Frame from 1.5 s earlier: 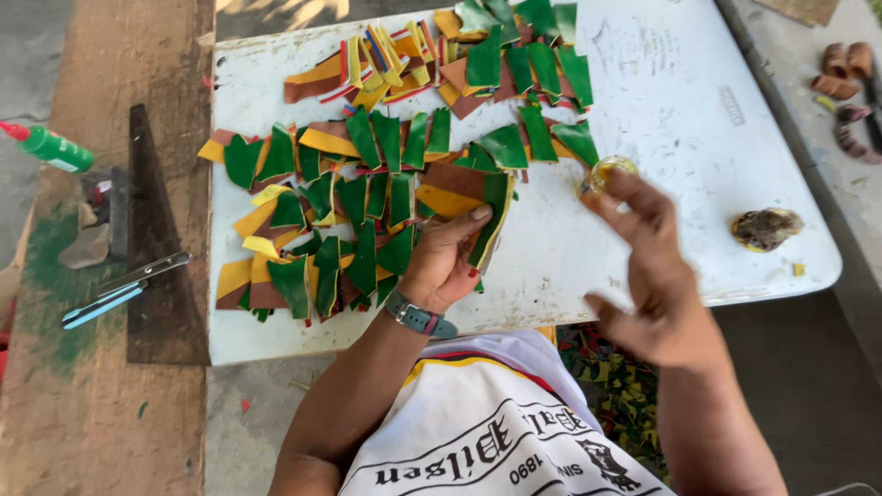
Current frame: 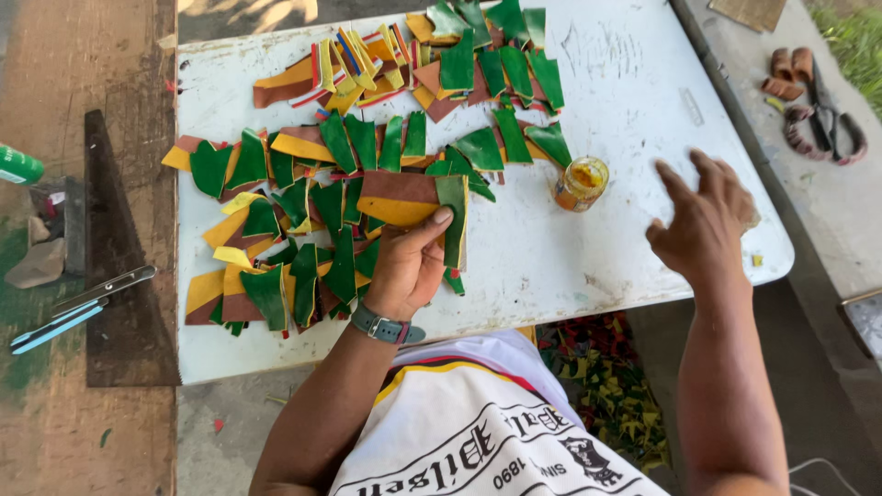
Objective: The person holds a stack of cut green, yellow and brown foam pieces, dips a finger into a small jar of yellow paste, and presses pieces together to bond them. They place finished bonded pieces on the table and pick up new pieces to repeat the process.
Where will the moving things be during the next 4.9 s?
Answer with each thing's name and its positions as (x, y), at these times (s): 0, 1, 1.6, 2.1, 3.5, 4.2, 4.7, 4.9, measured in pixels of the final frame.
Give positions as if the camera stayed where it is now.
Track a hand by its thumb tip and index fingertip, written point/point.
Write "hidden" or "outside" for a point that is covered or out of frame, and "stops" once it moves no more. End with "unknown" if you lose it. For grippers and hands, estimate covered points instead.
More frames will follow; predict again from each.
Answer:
long brown and yellow foam piece with green end: (416, 205) (417, 209) (417, 204) (419, 203) (431, 196) (423, 189) stops
left hand: (443, 215)/(437, 188) (434, 219)/(436, 204) (437, 211)/(436, 194) (447, 214)/(442, 197) (471, 209)/(452, 177) (456, 217)/(452, 186) stops
right hand: (656, 229)/(657, 164) (494, 259)/(483, 190) (475, 290)/(459, 233) (497, 283)/(475, 247) (587, 244)/(636, 160) (512, 296)/(537, 213) (499, 300)/(499, 243) (492, 304)/(495, 243)

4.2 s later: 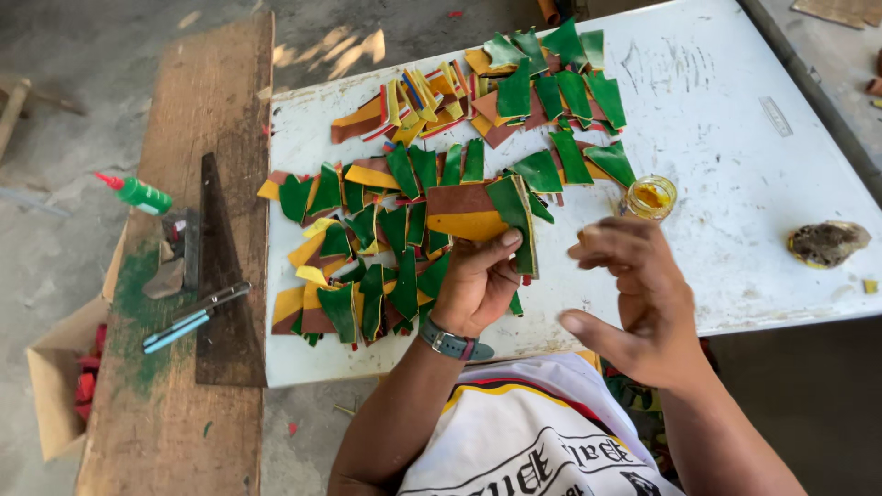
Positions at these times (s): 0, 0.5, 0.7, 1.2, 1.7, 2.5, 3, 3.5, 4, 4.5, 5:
long brown and yellow foam piece with green end: (480, 214) (481, 214) (479, 216) (473, 216) (479, 217) (488, 224) (515, 223) (510, 220) (510, 224) (521, 234) (492, 221)
left hand: (511, 240)/(507, 210) (511, 238)/(507, 211) (513, 241)/(511, 213) (510, 231)/(505, 211) (504, 235)/(500, 223) (504, 243)/(506, 222) (533, 249)/(536, 232) (528, 242)/(533, 228) (527, 242)/(531, 233) (536, 262)/(541, 236) (526, 245)/(522, 218)
right hand: (566, 318)/(590, 237) (553, 321)/(552, 265) (545, 325)/(548, 265) (542, 334)/(546, 271) (585, 286)/(596, 247) (647, 237)/(638, 206) (643, 320)/(629, 255) (588, 327)/(563, 281) (574, 321)/(561, 280) (593, 286)/(584, 235) (558, 348)/(561, 285)

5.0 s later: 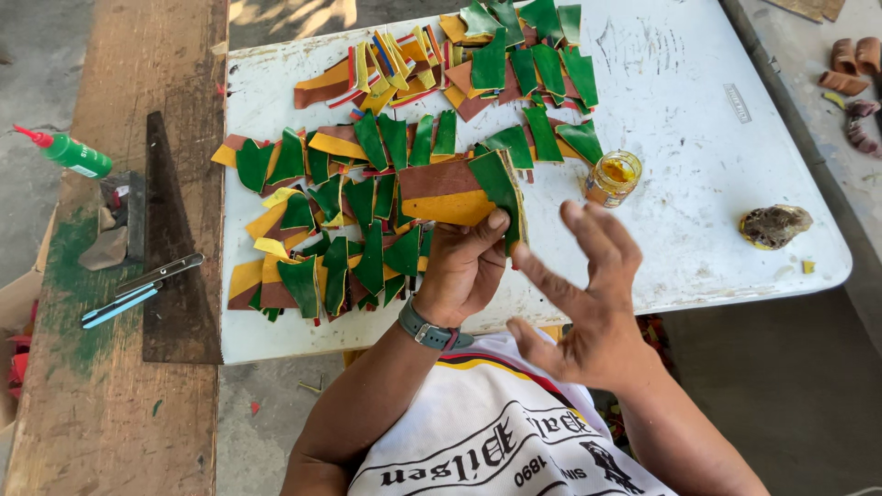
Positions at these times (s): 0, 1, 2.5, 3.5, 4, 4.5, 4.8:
long brown and yellow foam piece with green end: (462, 193) (445, 199) (479, 217) (242, 164) (196, 154) (304, 135) (311, 136)
left hand: (495, 218)/(492, 190) (501, 222)/(488, 185) (498, 243)/(505, 238) (295, 168)/(274, 149) (252, 144)/(243, 136) (349, 129)/(334, 120) (352, 139)/(339, 154)
right hand: (523, 321)/(528, 258) (533, 328)/(539, 262) (523, 318)/(522, 269) (583, 268)/(595, 221) (562, 267)/(571, 230) stops

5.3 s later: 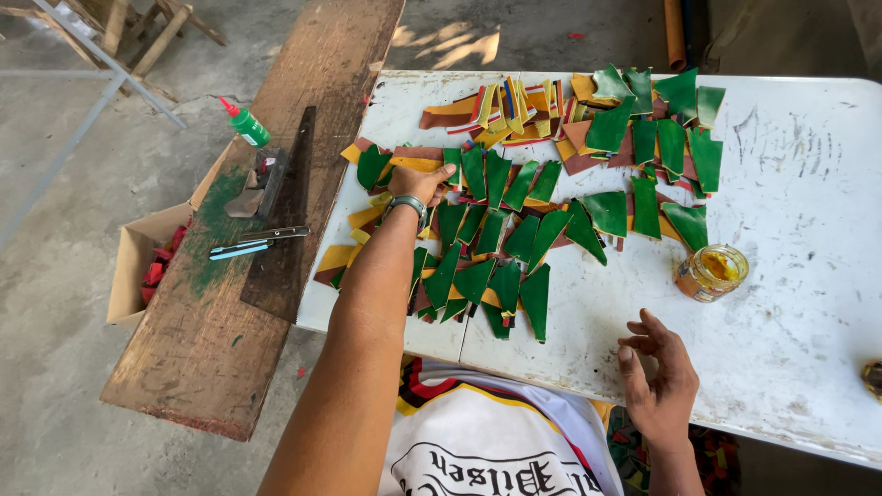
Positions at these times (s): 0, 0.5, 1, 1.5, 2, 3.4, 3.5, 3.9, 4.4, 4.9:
brown and yellow foam piece with pointed green end: (449, 112) (449, 112) (449, 112) (449, 112) (467, 104) (443, 82) (483, 119) (582, 252) (586, 262) (578, 277)
left hand: (455, 162)/(440, 177) (474, 175)/(449, 167) (489, 199)/(469, 188) (434, 175)/(427, 160) (476, 104)/(463, 94) (416, 46)/(419, 30) (454, 85)/(466, 68) (568, 241)/(567, 196) (572, 241)/(558, 233) (557, 244)/(554, 237)
right hand: (627, 347)/(645, 314) (625, 346)/(644, 315) (625, 346)/(645, 313) (624, 347)/(644, 314) (619, 334)/(644, 301) (611, 328)/(643, 293) (609, 309)/(649, 269) (589, 244)/(675, 173) (594, 260)/(677, 208) (618, 273)/(681, 216)

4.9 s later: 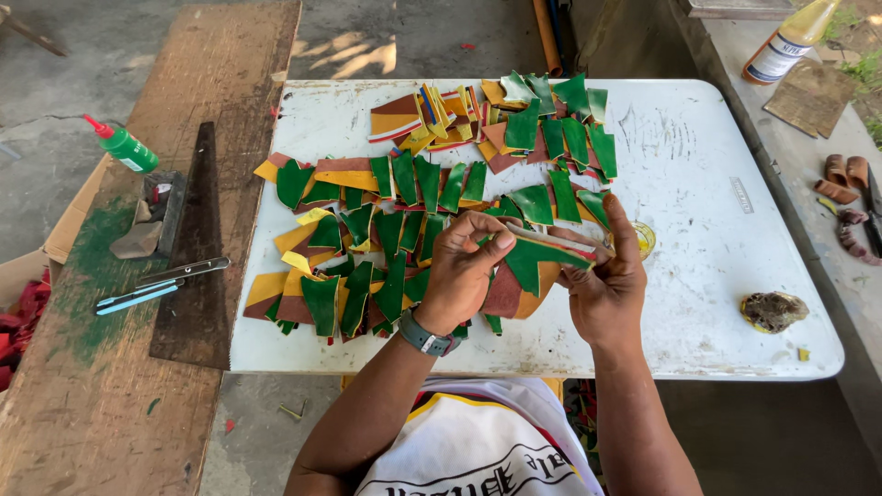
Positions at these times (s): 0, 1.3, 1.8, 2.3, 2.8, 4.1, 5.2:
brown and yellow foam piece with pointed green end: (526, 267) (560, 259) (575, 318) (519, 265) (509, 264) (498, 257) (498, 260)
left hand: (511, 238)/(506, 233) (585, 268)/(592, 248) (566, 332)/(562, 317) (535, 273)/(539, 266) (545, 283)/(543, 263) (502, 266)/(503, 266) (495, 263)/(513, 258)
right hand: (567, 257)/(609, 200) (605, 273)/(664, 226) (618, 280)/(622, 247) (657, 292)/(660, 257) (576, 260)/(587, 220) (582, 302)/(581, 263) (548, 306)/(559, 257)

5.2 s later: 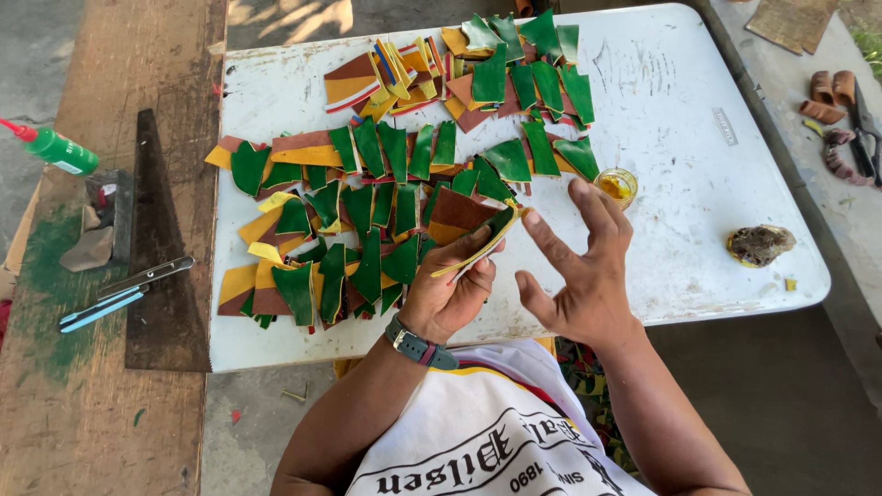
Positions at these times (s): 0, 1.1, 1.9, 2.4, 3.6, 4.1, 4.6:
brown and yellow foam piece with pointed green end: (473, 227) (463, 226) (478, 220) (492, 221) (465, 218) (480, 218) (504, 214)
left hand: (470, 231)/(489, 223) (479, 234)/(474, 202) (494, 226)/(495, 209) (507, 226)/(512, 210) (500, 241)/(486, 204) (497, 238)/(495, 218) (521, 234)/(522, 223)
right hand: (528, 272)/(535, 218) (556, 261)/(563, 215) (637, 236)/(638, 192) (558, 283)/(560, 217) (605, 230)/(630, 173) (616, 231)/(610, 195) (582, 321)/(570, 249)

